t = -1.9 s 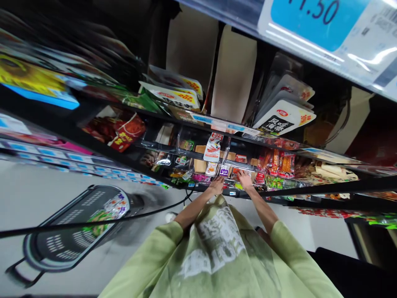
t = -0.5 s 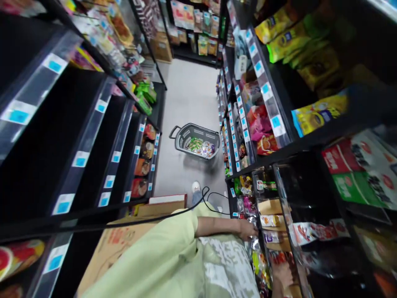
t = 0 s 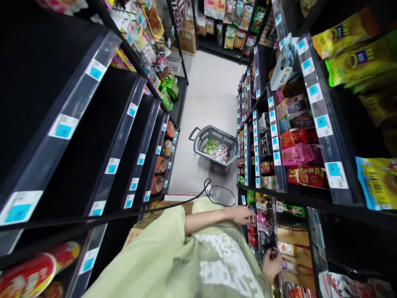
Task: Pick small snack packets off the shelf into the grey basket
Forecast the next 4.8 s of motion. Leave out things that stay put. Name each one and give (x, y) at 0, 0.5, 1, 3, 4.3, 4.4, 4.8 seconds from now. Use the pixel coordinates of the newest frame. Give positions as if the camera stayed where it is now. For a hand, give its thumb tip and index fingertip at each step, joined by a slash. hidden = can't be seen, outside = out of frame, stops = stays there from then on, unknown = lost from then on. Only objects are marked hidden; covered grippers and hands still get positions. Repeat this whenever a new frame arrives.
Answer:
bunch of green snack packets: hidden hidden hidden (208, 146) (203, 144) (203, 144) (205, 138)
left hand: (251, 222)/(256, 222) (235, 186)/(239, 183) (228, 151)/(230, 148) (209, 149)/(208, 150) (205, 147)/(205, 147) (205, 147)/(205, 148) (207, 141)/(206, 142)

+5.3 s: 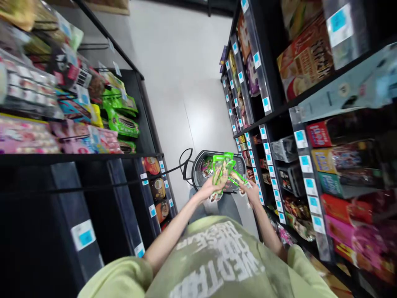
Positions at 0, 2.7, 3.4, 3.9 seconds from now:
bunch of green snack packets: (220, 174) outside (291, 282) (291, 285)
green snack packet: (241, 180) outside outside outside
left hand: (228, 186)/(227, 178) outside (305, 273)/(295, 248) (304, 278)/(297, 250)
right hand: (239, 185)/(243, 181) outside (317, 295)/(309, 266) outside/(315, 275)

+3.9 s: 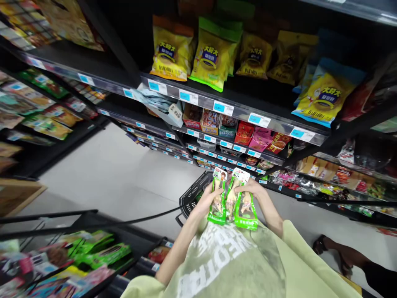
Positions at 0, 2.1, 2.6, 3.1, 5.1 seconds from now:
bunch of green snack packets: (226, 199) (241, 219) (244, 210) (254, 202) hidden
green snack packet: (246, 205) (254, 249) (255, 255) (290, 253) hidden
right hand: (236, 192)/(234, 180) (244, 214)/(247, 209) (248, 241)/(249, 232) (283, 249)/(278, 239) unknown

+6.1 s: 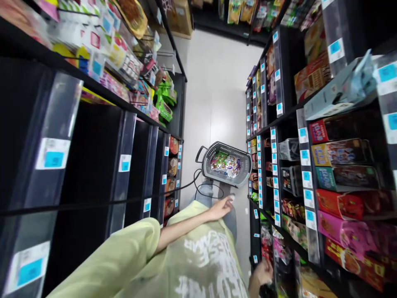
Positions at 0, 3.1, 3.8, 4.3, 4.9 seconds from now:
bunch of green snack packets: hidden (217, 154) (240, 164) (233, 181) (239, 197)
green snack packet: hidden hidden (252, 158) (290, 204) (258, 209)
left hand: (229, 208)/(234, 202) (221, 156)/(219, 156) (247, 163)/(245, 163) (240, 182)/(239, 177) (246, 203)/(246, 196)
right hand: (261, 239)/(258, 242) (243, 191)/(244, 194) (251, 165)/(251, 167) (277, 210)/(274, 206) (254, 228)/(256, 223)

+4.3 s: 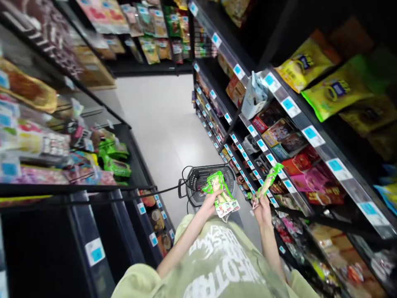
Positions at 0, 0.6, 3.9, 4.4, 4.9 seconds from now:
bunch of green snack packets: (220, 194) (230, 204) hidden hidden hidden
green snack packet: (267, 184) (246, 203) hidden hidden hidden
left hand: (226, 191)/(223, 188) (238, 205)/(236, 199) (241, 220)/(240, 210) (210, 188)/(210, 185) (204, 185)/(202, 183)
right hand: (260, 195)/(259, 193) (250, 219)/(251, 214) unknown

